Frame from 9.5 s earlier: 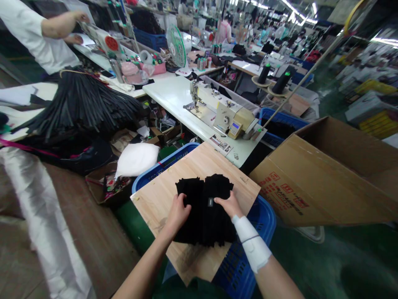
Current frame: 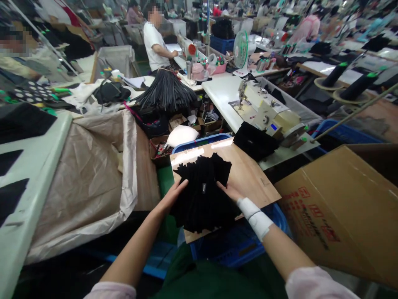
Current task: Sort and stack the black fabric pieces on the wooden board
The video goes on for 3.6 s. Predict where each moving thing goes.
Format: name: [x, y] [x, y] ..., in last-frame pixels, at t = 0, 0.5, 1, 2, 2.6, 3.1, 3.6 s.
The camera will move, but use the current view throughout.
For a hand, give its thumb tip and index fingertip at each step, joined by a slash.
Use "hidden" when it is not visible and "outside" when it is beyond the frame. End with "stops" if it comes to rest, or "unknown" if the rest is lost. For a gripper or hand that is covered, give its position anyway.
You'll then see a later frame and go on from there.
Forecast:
right hand: [214, 185]/[215, 183] [223, 183]/[227, 180] [230, 187]/[233, 183] [230, 186]/[231, 186] [224, 190]/[232, 186] [238, 194]/[237, 188] [229, 192]/[231, 187]

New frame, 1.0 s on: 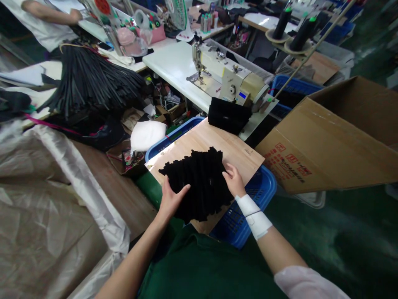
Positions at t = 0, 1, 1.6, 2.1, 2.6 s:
right hand: [224, 172]/[224, 167] [224, 172]/[224, 171] [219, 177]/[225, 170] [233, 175]/[229, 170] [224, 177]/[224, 172]

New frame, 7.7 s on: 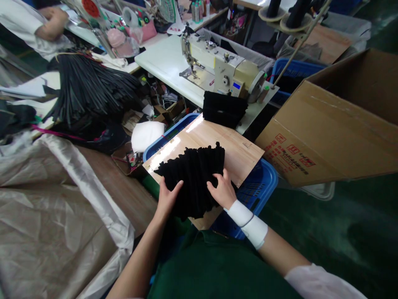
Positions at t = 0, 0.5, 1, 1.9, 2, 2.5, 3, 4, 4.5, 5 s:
large bundle of black fabric pieces: [192, 180] [192, 180] [192, 179] [188, 181] [185, 183] [187, 183] [189, 182] [186, 182] stops
small stack of black fabric pieces: hidden hidden hidden [212, 172] [214, 172] [231, 140] [235, 141] stops
left hand: [182, 180]/[170, 172] [182, 180]/[171, 172] [188, 181]/[163, 172] [194, 181]/[175, 166] [194, 182]/[174, 166] [195, 182]/[174, 167] [191, 181]/[173, 169] stops
right hand: [209, 183]/[212, 176] [203, 187]/[212, 175] [211, 182]/[213, 175] [212, 181]/[220, 164] [215, 179]/[220, 166] [239, 153]/[238, 142] [211, 170]/[211, 163] [199, 183]/[201, 183] [205, 180]/[206, 181] [201, 184]/[201, 173]

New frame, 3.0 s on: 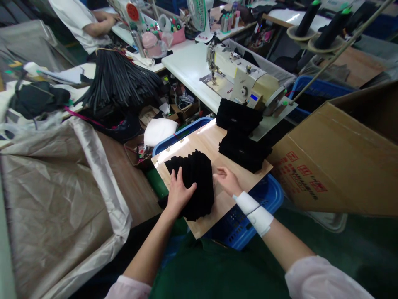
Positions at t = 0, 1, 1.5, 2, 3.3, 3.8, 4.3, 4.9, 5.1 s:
left hand: [195, 183]/[179, 168] [194, 184]/[181, 168] [194, 184]/[180, 168] [194, 184]/[181, 168] [174, 174]/[175, 175] [192, 184]/[183, 174] [184, 186]/[183, 176] [197, 185]/[175, 171] [192, 184]/[174, 171]
right hand: [216, 175]/[217, 169] [202, 186]/[204, 186] [208, 184]/[209, 186] [204, 188]/[205, 177] [208, 182]/[207, 180] [197, 184]/[202, 181] [206, 185]/[204, 181] [200, 186]/[201, 182] [201, 184]/[200, 185]

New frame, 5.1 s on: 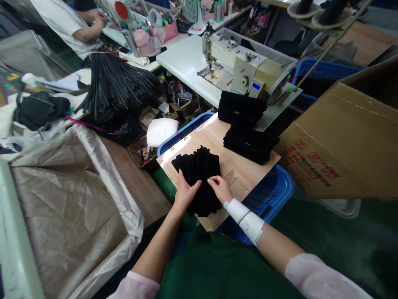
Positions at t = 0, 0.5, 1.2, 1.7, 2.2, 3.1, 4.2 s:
right hand: [209, 180]/[208, 181] [215, 181]/[214, 179] [210, 179]/[211, 180] [204, 182]/[211, 179] [219, 182]/[220, 178] [223, 182]/[218, 180] [210, 181]/[213, 180]

